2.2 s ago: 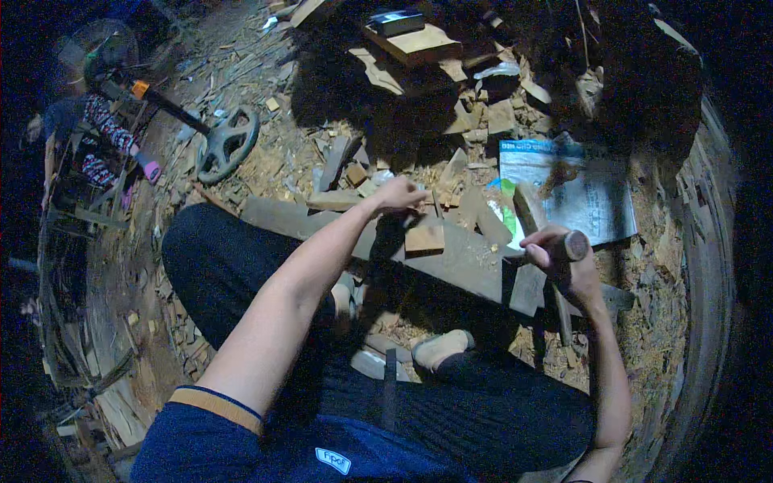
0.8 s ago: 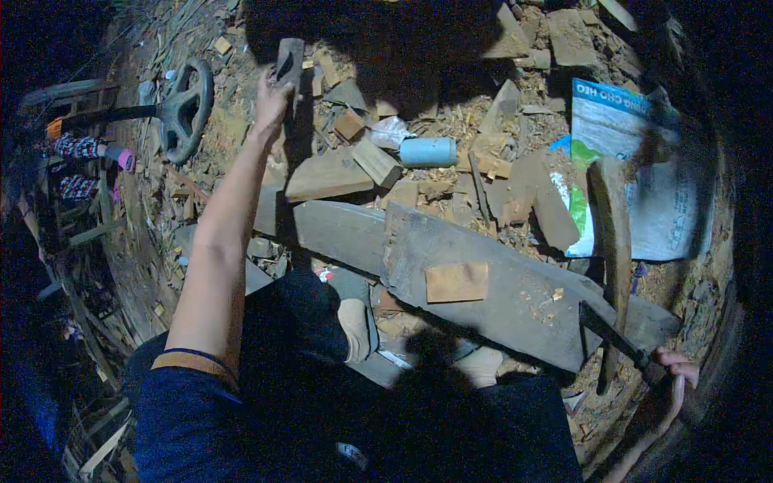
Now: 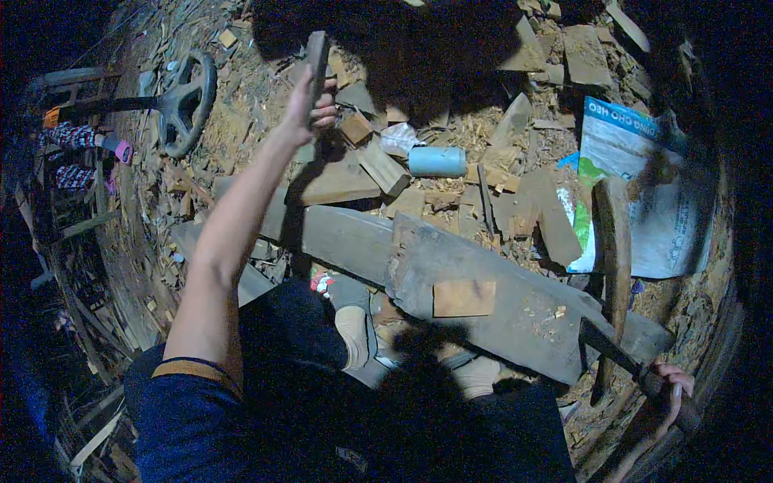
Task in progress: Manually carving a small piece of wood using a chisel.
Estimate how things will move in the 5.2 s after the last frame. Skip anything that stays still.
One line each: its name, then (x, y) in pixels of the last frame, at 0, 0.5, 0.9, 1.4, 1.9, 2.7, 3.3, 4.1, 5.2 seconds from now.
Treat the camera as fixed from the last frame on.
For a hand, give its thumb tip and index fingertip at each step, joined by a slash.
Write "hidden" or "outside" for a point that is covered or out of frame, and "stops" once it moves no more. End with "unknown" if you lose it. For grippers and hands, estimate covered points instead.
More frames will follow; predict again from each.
wooden-handled chisel: (640, 374) (642, 377) (640, 377) (643, 374) (642, 376) (629, 394) (618, 406) (605, 393) (346, 331)
small light-brown wood block: (464, 298) (464, 298) (464, 298) (464, 298) (464, 298) (464, 298) (479, 295) (458, 275) (446, 286)
dark grey oblong wood offcut: (314, 75) (469, 120) (495, 125) (569, 155) stops
left hand: (307, 65)/(336, 83) (456, 103)/(498, 125) (483, 102)/(519, 130) (479, 119)/(481, 88) (327, 112)/(328, 102) (413, 166)/(379, 129) (489, 276)/(489, 233) (450, 277)/(459, 241) (231, 288)/(294, 307)
right hand: (673, 389)/(673, 381) (676, 388)/(668, 379) (672, 389)/(666, 381) (678, 386)/(672, 381) (672, 392)/(667, 382) (651, 403)/(646, 388) (618, 409)/(619, 396) (607, 385)/(610, 366) (502, 294)/(523, 264)

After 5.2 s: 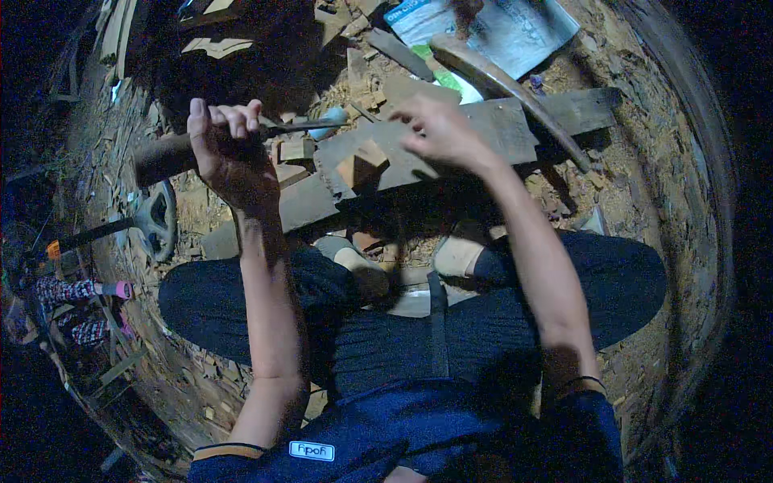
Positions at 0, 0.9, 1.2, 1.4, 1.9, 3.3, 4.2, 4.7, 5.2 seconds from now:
wooden-handled chisel: (248, 136) (294, 120) (301, 108) (302, 109) (268, 120) (313, 96) (402, 107) (416, 102) (423, 84)
small light-brown wood block: (361, 164) (362, 153) (360, 150) (360, 153) (359, 155) hidden (369, 142) (348, 144) (367, 143)
left hand: (190, 109)/(216, 124) (232, 84)/(276, 89) (248, 69)/(287, 81) (249, 70)/(286, 81) (202, 91)/(246, 91) (338, 59)/(339, 74) (371, 149)/(368, 114) (342, 169)/(354, 105) (362, 158)/(365, 124)
right hand: (400, 140)/(395, 113) (385, 149)/(369, 117) (400, 143)/(380, 119) (403, 145)/(381, 120) (379, 159)/(369, 125) (361, 82)/(348, 47) (373, 72)/(383, 77) (375, 85)/(395, 91) (386, 40)/(404, 52)

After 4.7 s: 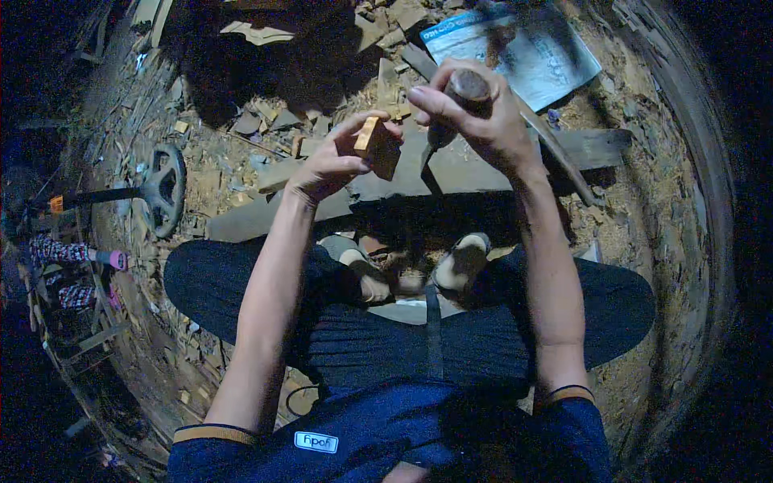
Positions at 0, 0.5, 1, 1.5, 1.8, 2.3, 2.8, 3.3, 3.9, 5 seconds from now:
wooden-handled chisel: (449, 118) (460, 104) (424, 99) (417, 95) (440, 105) (430, 99) (414, 90) (398, 84) (375, 71) (380, 80)
long curved wooden mallet: (537, 127) (537, 127) (537, 127) (537, 127) (537, 127) (537, 127) (537, 127) (537, 127) (537, 127) (525, 91)
left hand: (368, 170)/(385, 112) (378, 165)/(387, 133) (384, 165)/(384, 134) (381, 168)/(378, 137) (379, 161)/(389, 139) (382, 169)/(380, 138) (387, 167)/(381, 137) (387, 170)/(382, 139) (376, 158)/(371, 122) (418, 81)/(405, 82)
right hand: (416, 97)/(431, 106) (435, 59)/(448, 73) (394, 55)/(411, 66) (387, 64)/(406, 70) (408, 74)/(426, 83) (394, 70)/(411, 76) (380, 56)/(398, 66) (364, 45)/(383, 55) (333, 46)/(352, 44) (518, 107)/(530, 88)

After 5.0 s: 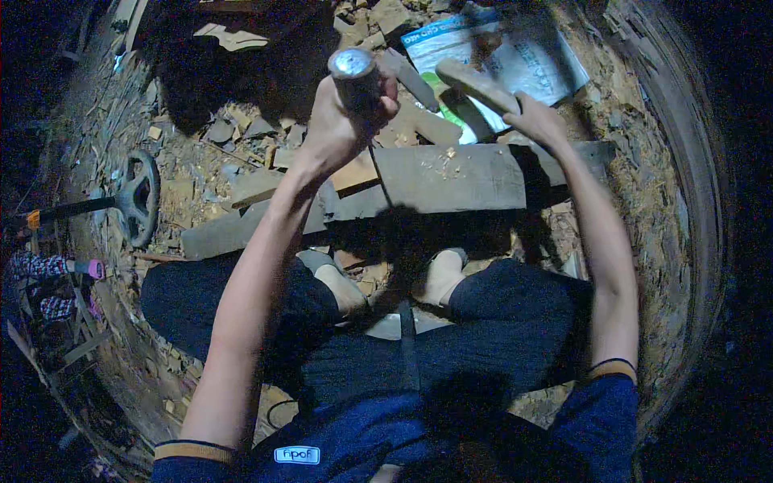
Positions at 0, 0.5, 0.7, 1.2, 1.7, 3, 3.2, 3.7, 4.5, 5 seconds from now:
wooden-handled chisel: (360, 103) (370, 104) (376, 98) (346, 121) (333, 113) (299, 124) (251, 129) (427, 109) (378, 154) (367, 147)
long curved wooden mallet: (513, 109) (442, 75) (596, 88) (480, 170) (420, 118) (476, 84) (523, 132) (506, 138) (430, 170) (430, 170)
left hand: (401, 106)/(387, 105) (398, 101)/(389, 104) (412, 100)/(401, 99) (373, 96)/(369, 96) (336, 100)/(334, 100) (323, 110)/(312, 105) (257, 98)/(253, 97) (426, 145)/(413, 93) (366, 191)/(359, 157) (366, 188)/(363, 156)
right hand: (504, 121)/(517, 101) (452, 117)/(441, 36) (468, 102)/(450, 6) (426, 141)/(406, 11) (389, 121)/(381, 56) (472, 113)/(481, 58) (526, 146)/(540, 119) (377, 86)/(379, 63) (360, 105)/(377, 117) (345, 91)/(361, 102)

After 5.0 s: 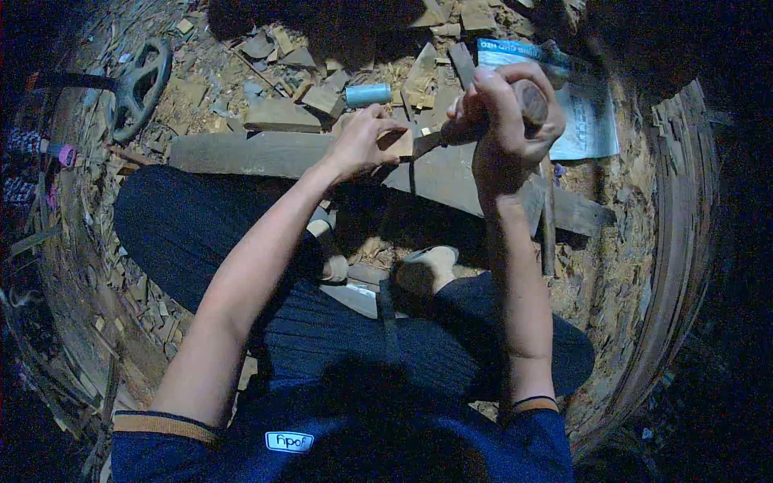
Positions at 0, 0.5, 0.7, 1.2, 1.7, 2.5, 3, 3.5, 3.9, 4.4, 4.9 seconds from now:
wooden-handled chisel: (473, 124) (466, 118) (462, 120) (465, 125) (485, 126) (471, 115) (472, 116) (469, 112) (458, 114) (458, 126) (459, 123)
small light-brown wood block: (395, 144) (393, 144) (392, 143) (393, 143) (395, 143) (396, 143) (396, 144) (396, 143) (395, 143) (392, 139) (431, 173)
left hand: (393, 158)/(403, 127) (392, 155)/(403, 127) (391, 155)/(404, 127) (389, 157)/(406, 126) (392, 156)/(403, 126) (389, 157)/(407, 127) (389, 157)/(407, 127) (392, 158)/(410, 126) (387, 156)/(408, 126) (379, 153)/(394, 125) (411, 137)/(423, 96)
right hand: (483, 66)/(487, 83) (470, 56)/(477, 69) (465, 56)/(472, 70) (471, 64)/(476, 79) (518, 61)/(515, 78) (491, 50)/(491, 71) (504, 50)/(502, 67) (495, 44)/(493, 62) (457, 49)/(467, 70) (452, 57)/(464, 82) (434, 53)/(467, 50)

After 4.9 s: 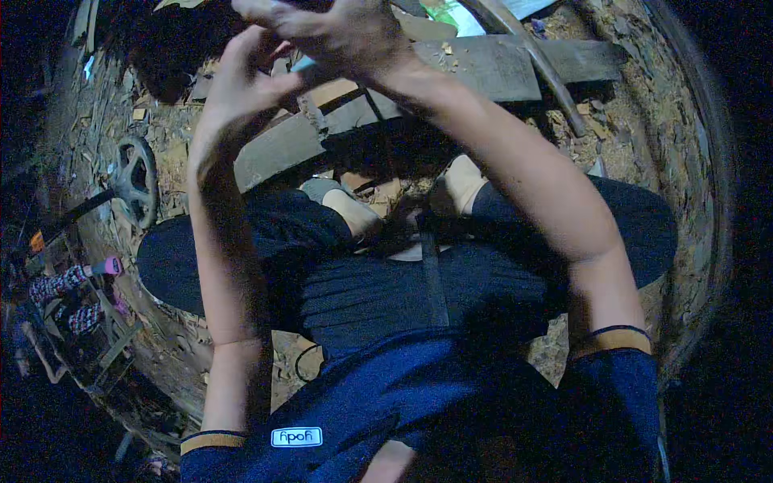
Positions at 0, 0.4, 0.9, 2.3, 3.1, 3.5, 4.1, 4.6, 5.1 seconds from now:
wooden-handled chisel: (312, 34) (292, 43) (308, 44) (301, 36) (316, 51) (262, 51) outside outside outside
small light-brown wood block: (333, 91) (333, 91) (333, 91) (333, 91) (333, 91) (333, 91) (333, 91) (306, 91) (328, 69)
long curved wooden mallet: (531, 48) (531, 48) (507, 25) outside outside outside outside stops
left hand: (304, 76)/(292, 37) (300, 47)/(293, 35) (343, 32)/(329, 12) (350, 29)/(336, 15) (360, 20)/(352, 7) (281, 24)/(270, 22) (394, 64)/(403, 1) (321, 79)/(325, 37) (318, 97)/(327, 62)
right hand: (224, 14)/outside (204, 25)/outside outside unknown

